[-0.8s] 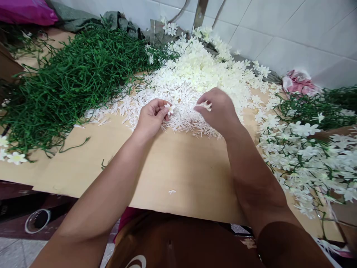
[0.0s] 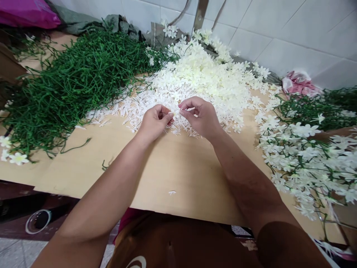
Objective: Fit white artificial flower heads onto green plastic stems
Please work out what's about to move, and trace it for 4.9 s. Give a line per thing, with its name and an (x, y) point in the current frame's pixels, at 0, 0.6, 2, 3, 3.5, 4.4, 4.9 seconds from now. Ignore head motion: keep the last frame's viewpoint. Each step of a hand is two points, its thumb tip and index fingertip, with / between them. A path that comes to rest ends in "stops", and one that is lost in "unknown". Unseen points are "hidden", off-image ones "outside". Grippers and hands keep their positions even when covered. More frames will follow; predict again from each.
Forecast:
white artificial flower petal layer: (191, 110) (187, 118) (187, 120) (187, 118) stops
left hand: (173, 115)/(169, 115) (178, 117)/(172, 117) (180, 115)/(171, 112) (173, 114)/(168, 111) (177, 113)/(171, 113) (182, 113)/(175, 116) (182, 117)/(173, 116)
right hand: (180, 111)/(182, 113) (176, 114)/(178, 118) (179, 114)/(178, 117) (178, 114)/(177, 117) (175, 113)/(178, 116) (175, 114)/(179, 116) (171, 117)/(180, 117)

